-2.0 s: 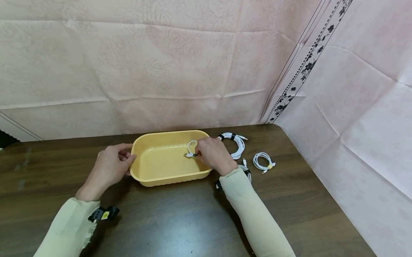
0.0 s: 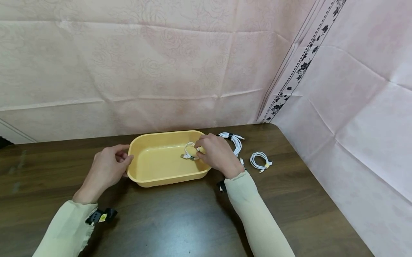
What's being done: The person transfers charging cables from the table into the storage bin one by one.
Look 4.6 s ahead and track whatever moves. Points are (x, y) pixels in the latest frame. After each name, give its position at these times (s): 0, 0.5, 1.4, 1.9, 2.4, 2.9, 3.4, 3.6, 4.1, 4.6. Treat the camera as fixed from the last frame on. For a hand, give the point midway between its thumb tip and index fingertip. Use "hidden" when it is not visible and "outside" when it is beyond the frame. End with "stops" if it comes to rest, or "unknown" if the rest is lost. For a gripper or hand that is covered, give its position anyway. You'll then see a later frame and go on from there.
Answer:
right hand: (194, 152) (198, 150) (209, 144) (214, 144) (220, 144) (224, 144) (229, 144) (231, 144) (235, 143) (242, 143)

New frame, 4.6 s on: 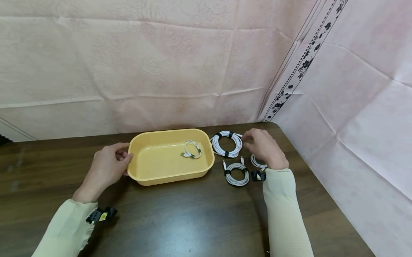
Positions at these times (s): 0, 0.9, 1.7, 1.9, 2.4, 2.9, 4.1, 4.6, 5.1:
right hand: (243, 142) (251, 143) (256, 146) (257, 147) (257, 150) (257, 151) stops

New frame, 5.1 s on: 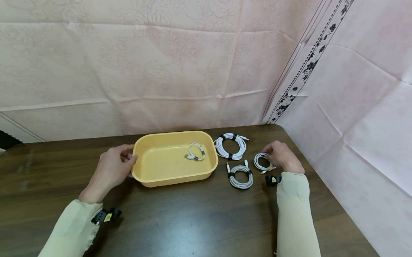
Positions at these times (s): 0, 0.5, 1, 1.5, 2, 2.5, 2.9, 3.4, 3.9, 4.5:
white coiled cable with yellow tie: (263, 162) (262, 161) (262, 161) (261, 159) (260, 158) (259, 157) (259, 155) (257, 154) (256, 154) (253, 152)
right hand: (262, 155) (261, 155) (260, 155) (261, 154) (262, 153) (262, 151) (261, 150) (259, 149) (258, 148) (256, 147)

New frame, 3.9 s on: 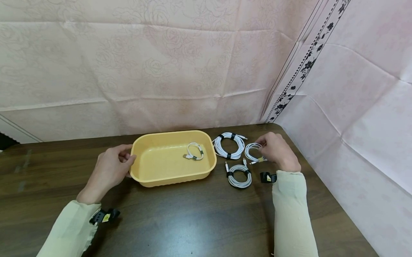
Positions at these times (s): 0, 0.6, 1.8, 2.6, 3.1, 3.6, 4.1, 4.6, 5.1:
white coiled cable with yellow tie: (254, 153) (252, 151) (248, 151) (244, 150) (242, 150) (239, 150) (237, 150) stops
right hand: (257, 147) (254, 146) (251, 146) (247, 145) (246, 146) (246, 147) (242, 146) stops

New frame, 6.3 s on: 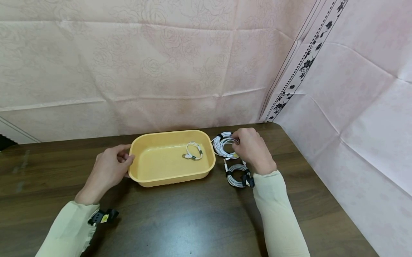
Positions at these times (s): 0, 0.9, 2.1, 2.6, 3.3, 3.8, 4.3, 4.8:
white coiled cable with yellow tie: (229, 148) (227, 148) (222, 148) (220, 148) (216, 148) (214, 148) (212, 146) (210, 146)
right hand: (236, 146) (236, 145) (232, 144) (229, 145) (225, 145) (219, 144) (216, 142) (214, 141)

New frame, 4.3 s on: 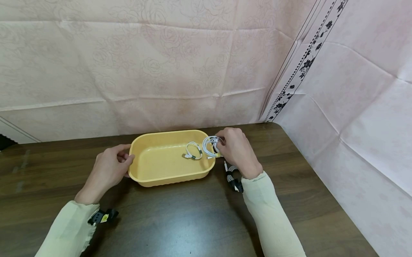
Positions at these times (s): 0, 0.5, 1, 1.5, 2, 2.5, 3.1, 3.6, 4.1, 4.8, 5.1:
white coiled cable with yellow tie: (212, 146) (209, 146) (208, 146) (206, 145) (204, 146) (200, 148) (197, 148) (195, 150) (193, 152) (190, 154) (190, 154)
right hand: (216, 141) (214, 140) (212, 139) (211, 139) (209, 140) (206, 140) (203, 141) (201, 145) (198, 146) (196, 149) (196, 150)

